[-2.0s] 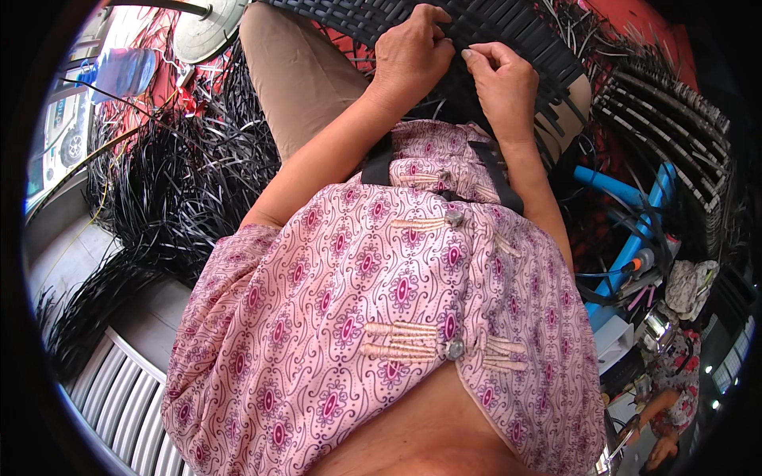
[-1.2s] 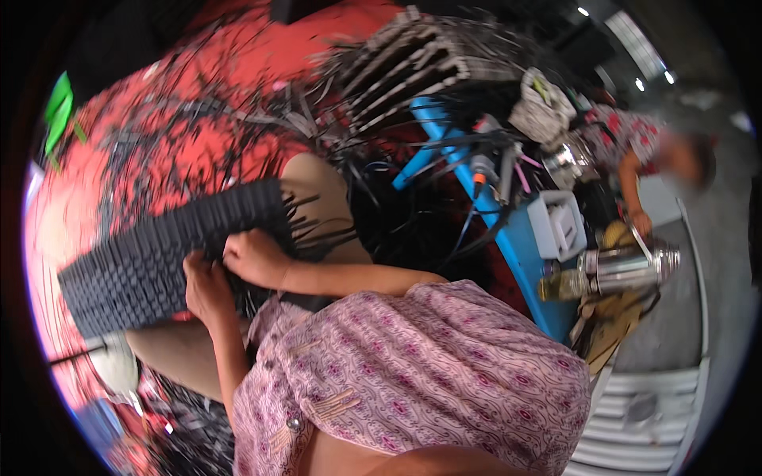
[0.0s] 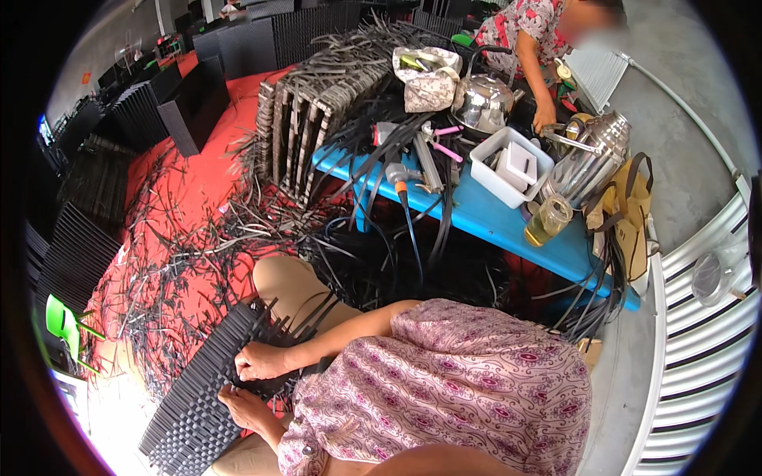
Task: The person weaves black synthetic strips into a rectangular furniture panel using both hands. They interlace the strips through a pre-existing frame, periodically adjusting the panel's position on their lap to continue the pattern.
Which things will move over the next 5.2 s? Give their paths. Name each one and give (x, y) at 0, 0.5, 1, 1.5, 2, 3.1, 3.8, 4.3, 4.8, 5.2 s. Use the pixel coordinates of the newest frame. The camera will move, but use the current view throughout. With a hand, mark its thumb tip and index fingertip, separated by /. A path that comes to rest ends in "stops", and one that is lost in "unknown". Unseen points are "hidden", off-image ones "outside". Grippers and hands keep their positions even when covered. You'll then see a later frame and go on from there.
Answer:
black woven rectangular panel: (210, 387) (207, 389) (208, 393) (209, 390) (208, 389) (205, 390) (205, 401) (206, 402) (206, 405) (212, 395)

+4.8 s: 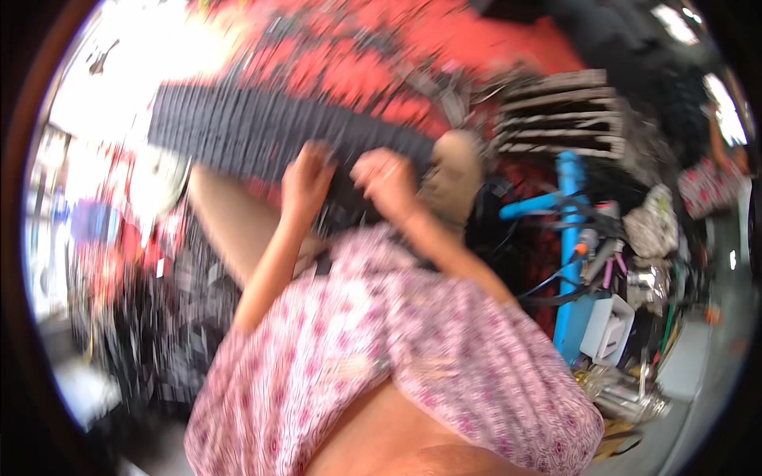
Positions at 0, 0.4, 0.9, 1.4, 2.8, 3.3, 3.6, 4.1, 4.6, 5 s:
black woven rectangular panel: (286, 137) (301, 139) (299, 140) (298, 142) (297, 132) (290, 137) (271, 138) (280, 124) (272, 139) (294, 140)
black synthetic weaving strip: hidden (345, 168) (339, 171) (336, 172) (324, 159) (322, 165) hidden hidden hidden (311, 168)
left hand: (329, 165)/(324, 154) (330, 166)/(329, 151) (332, 173)/(325, 152) (327, 172)/(320, 151) (310, 161)/(300, 147) (310, 163)/(303, 146) (303, 161)/(299, 147) (306, 167)/(301, 154) (301, 169)/(294, 159) (304, 174)/(292, 160)
right hand: (359, 165)/(358, 170) (352, 170)/(355, 172) (341, 169)/(345, 167) (341, 169)/(348, 172) (329, 157)/(329, 161) (326, 164)/(329, 165) (323, 162)/(331, 166) (316, 163)/(322, 165) stops

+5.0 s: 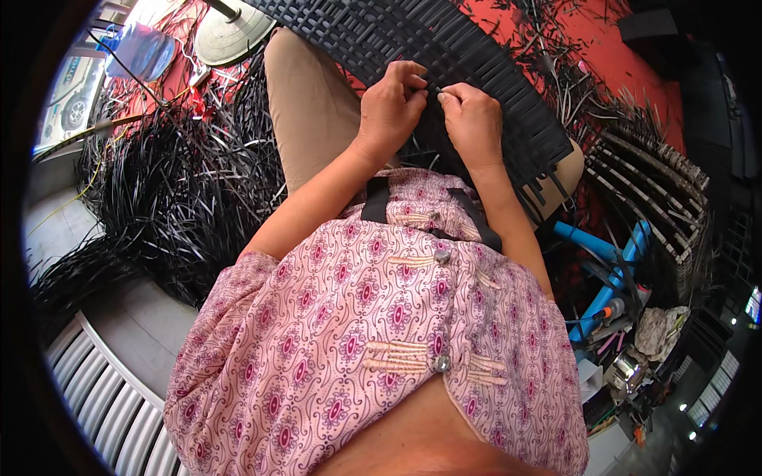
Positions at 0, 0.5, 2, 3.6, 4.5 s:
black woven rectangular panel: (431, 54) (433, 57) (415, 37) (433, 61) (431, 61)
left hand: (421, 93)/(417, 71) (429, 98)/(429, 69) (425, 113)/(424, 64) (422, 96)/(422, 70) (403, 79)/(404, 64)
right hand: (442, 92)/(445, 95) (444, 93)/(445, 95) (435, 98)/(436, 98) (435, 97)/(440, 94) (426, 101)/(432, 85)

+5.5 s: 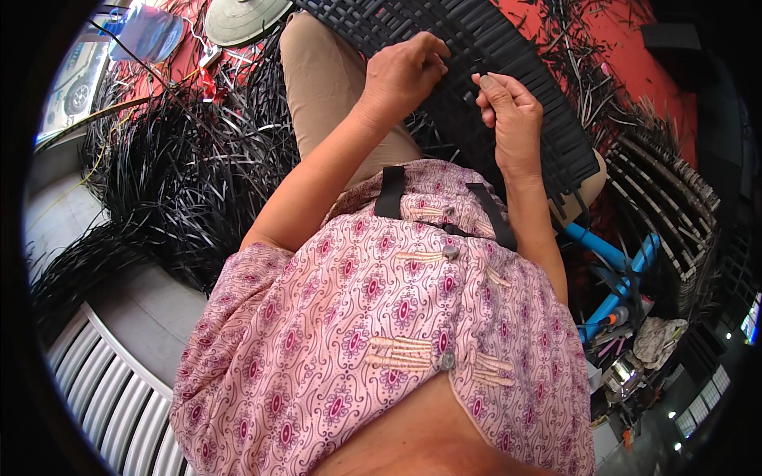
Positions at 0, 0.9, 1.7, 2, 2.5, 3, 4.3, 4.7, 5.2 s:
black woven rectangular panel: (474, 54) (470, 59) (448, 38) (451, 40) (452, 44) (449, 41) stops
black synthetic weaving strip: (474, 71) (455, 77) (446, 72) (445, 72) (441, 75) (442, 70) (439, 51) stops
left hand: (440, 63)/(441, 45) (441, 66)/(445, 48) (437, 75)/(434, 46) (431, 73)/(430, 48) (432, 70)/(429, 48) (424, 64)/(423, 43) (421, 49)/(417, 30) stops
right hand: (484, 78)/(475, 76) (463, 82)/(463, 76) (454, 77)/(455, 83) (454, 78)/(456, 84) (450, 79)/(454, 78) (450, 78)/(458, 60) (447, 54)/(447, 56) stops

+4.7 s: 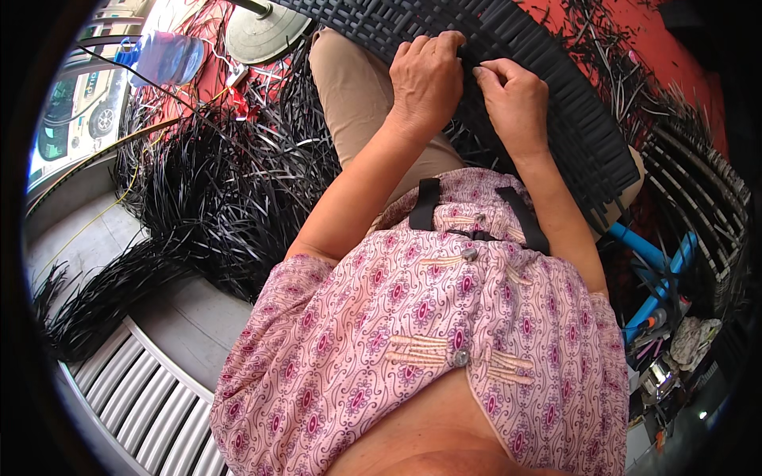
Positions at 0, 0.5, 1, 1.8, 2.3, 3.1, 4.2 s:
black woven rectangular panel: (479, 50) (482, 48) (482, 44) (482, 45) (479, 46) (487, 44) (462, 46)
black synthetic weaving strip: (470, 67) (470, 64) (470, 66) (460, 65) (457, 64) (454, 58) hidden
left hand: (456, 59)/(458, 39) (457, 59)/(453, 39) (456, 57)/(456, 39) (447, 53)/(451, 35) (443, 55)/(446, 14) (443, 52)/(441, 15) outside
right hand: (479, 68)/(482, 70) (480, 67)/(482, 70) (479, 67)/(481, 71) (472, 66)/(478, 76) (465, 62)/(472, 70) (465, 69)/(475, 62) (618, 167)/(598, 173)

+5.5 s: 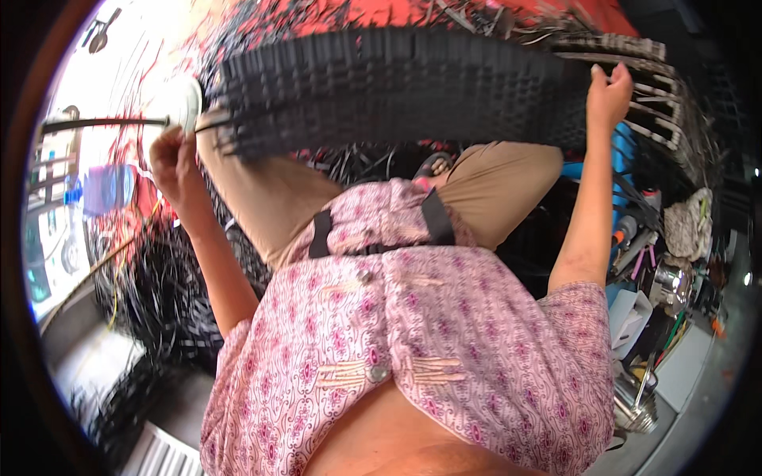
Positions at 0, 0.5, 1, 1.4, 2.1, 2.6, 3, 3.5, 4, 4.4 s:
black woven rectangular panel: (399, 89) (419, 104) (419, 104) (419, 104) (433, 94) (408, 95) (408, 94) (415, 97) stops
black synthetic weaving strip: (212, 125) (290, 248) (505, 192) (528, 221) (505, 199) (469, 127) (442, 116) (444, 128) (445, 117) (436, 121)
left hand: (188, 134)/(180, 130) (242, 272)/(230, 286) (404, 248)/(441, 256) (510, 205)/(528, 199) (473, 193)/(503, 140) (458, 190)/(479, 168) (414, 110)/(415, 98) (427, 107)/(412, 85) (419, 115)/(411, 92) (419, 119)/(410, 91)
right hand: (594, 66)/(615, 65) (322, 262)/(295, 204) (481, 268)/(477, 245) (530, 234)/(522, 227) (549, 216)/(538, 210) (488, 143)/(483, 141) (454, 123)/(454, 126) (457, 134)/(458, 135) (462, 123)/(463, 126) (446, 119)/(450, 120)

